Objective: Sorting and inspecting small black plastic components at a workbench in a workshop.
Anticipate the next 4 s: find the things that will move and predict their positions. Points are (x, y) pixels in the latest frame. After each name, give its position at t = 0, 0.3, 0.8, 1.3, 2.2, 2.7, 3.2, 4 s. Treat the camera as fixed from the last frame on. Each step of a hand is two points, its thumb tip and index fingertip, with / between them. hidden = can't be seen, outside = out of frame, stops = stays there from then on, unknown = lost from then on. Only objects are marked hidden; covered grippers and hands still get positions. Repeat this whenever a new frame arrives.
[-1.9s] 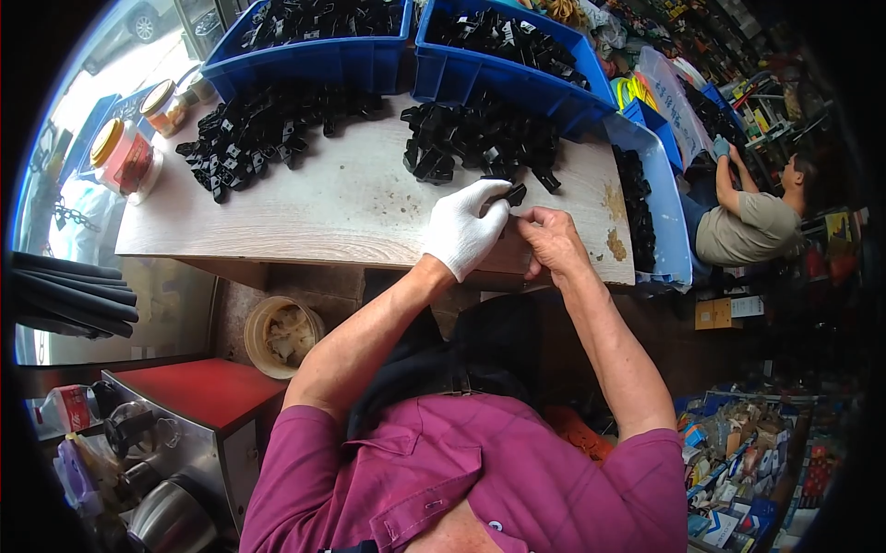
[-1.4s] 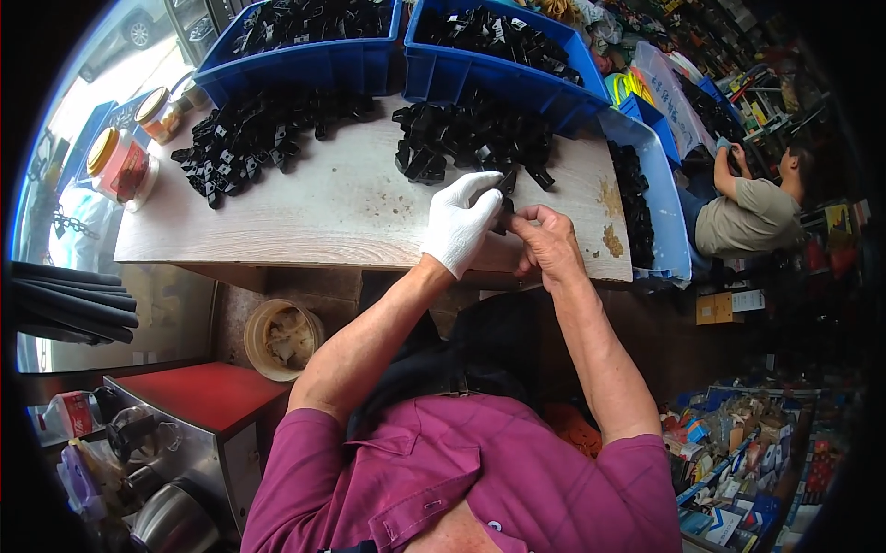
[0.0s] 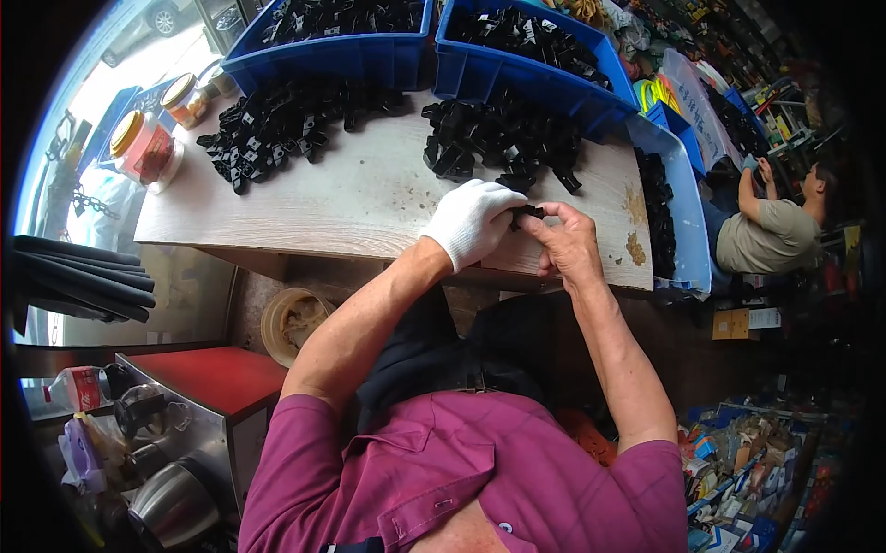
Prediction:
left hand: (507, 213)/(522, 200) (510, 211)/(525, 195) (514, 232)/(530, 214) (508, 232)/(523, 210) (509, 167)/(511, 125) (490, 142)/(493, 123) (353, 128)/(354, 122) (380, 156)/(388, 141)
right hand: (521, 218)/(529, 215) (521, 220)/(531, 209) (525, 228)/(527, 214) (525, 233)/(526, 220) (527, 218)/(535, 216) (534, 216)/(540, 214) (533, 215)/(539, 213) (644, 194)/(644, 197)

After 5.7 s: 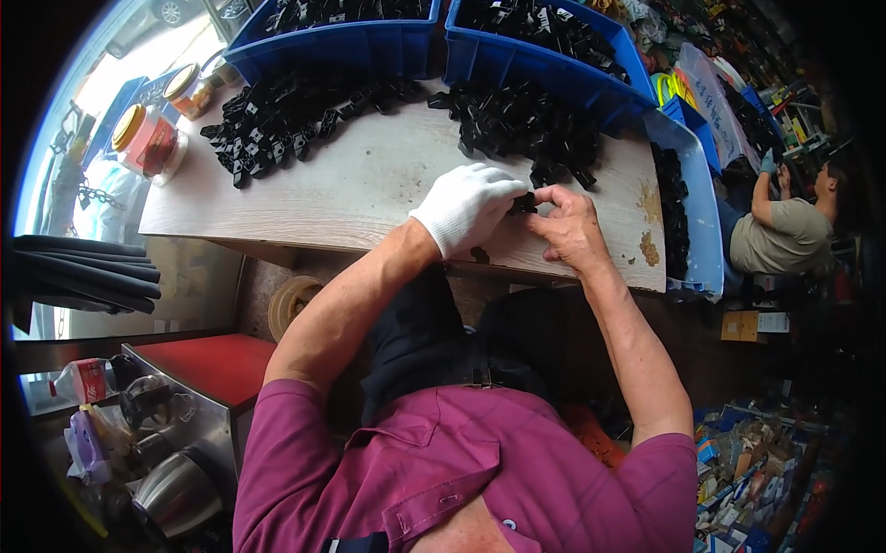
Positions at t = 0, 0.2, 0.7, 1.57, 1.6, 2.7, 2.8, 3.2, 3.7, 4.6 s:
black plastic clip housing: (523, 207) (522, 207) (532, 210) (539, 197) (542, 199) hidden hidden hidden hidden hidden
small black plastic insert: hidden hidden hidden hidden hidden (425, 136) (429, 137) (433, 145) (470, 167) (495, 175)
black plastic clip housing: hidden hidden hidden hidden hidden (540, 184) (538, 186) (532, 190) (508, 196) (503, 189)
left hand: (506, 201)/(521, 192) (505, 206)/(522, 195) (505, 220)/(526, 203) (363, 98)/(368, 81) (360, 99)/(365, 84) (410, 142)/(410, 133) (413, 144)/(414, 137) (437, 165)/(438, 158) (462, 175)/(471, 156) (488, 185)/(493, 165)
right hand: (523, 219)/(526, 206) (523, 219)/(523, 203) (524, 221)/(521, 204) (539, 207)/(544, 202) (544, 207)/(550, 202) (548, 193)/(558, 193) (543, 193)/(552, 196) (545, 195)/(552, 204) (514, 204)/(521, 214) (511, 206)/(513, 187)

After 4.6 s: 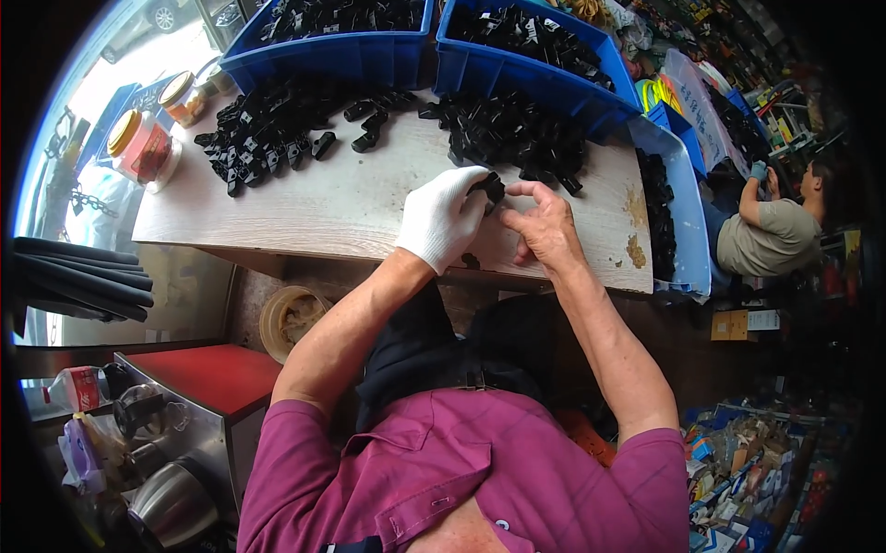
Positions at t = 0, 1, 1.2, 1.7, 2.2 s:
black plastic clip housing: (494, 196) (515, 205) (513, 205) (567, 196) hidden
small black plastic insert: (365, 141) (365, 141) (365, 141) (396, 151) (427, 163)
left hand: (480, 192)/(485, 172) (491, 216)/(505, 200) (487, 221)/(501, 202) (368, 133)/(360, 138) (415, 171)/(418, 160)
right hand: (502, 212)/(504, 194) (506, 216)/(501, 198) (501, 213)/(500, 199) (567, 205)/(574, 201) (603, 190)/(606, 193)

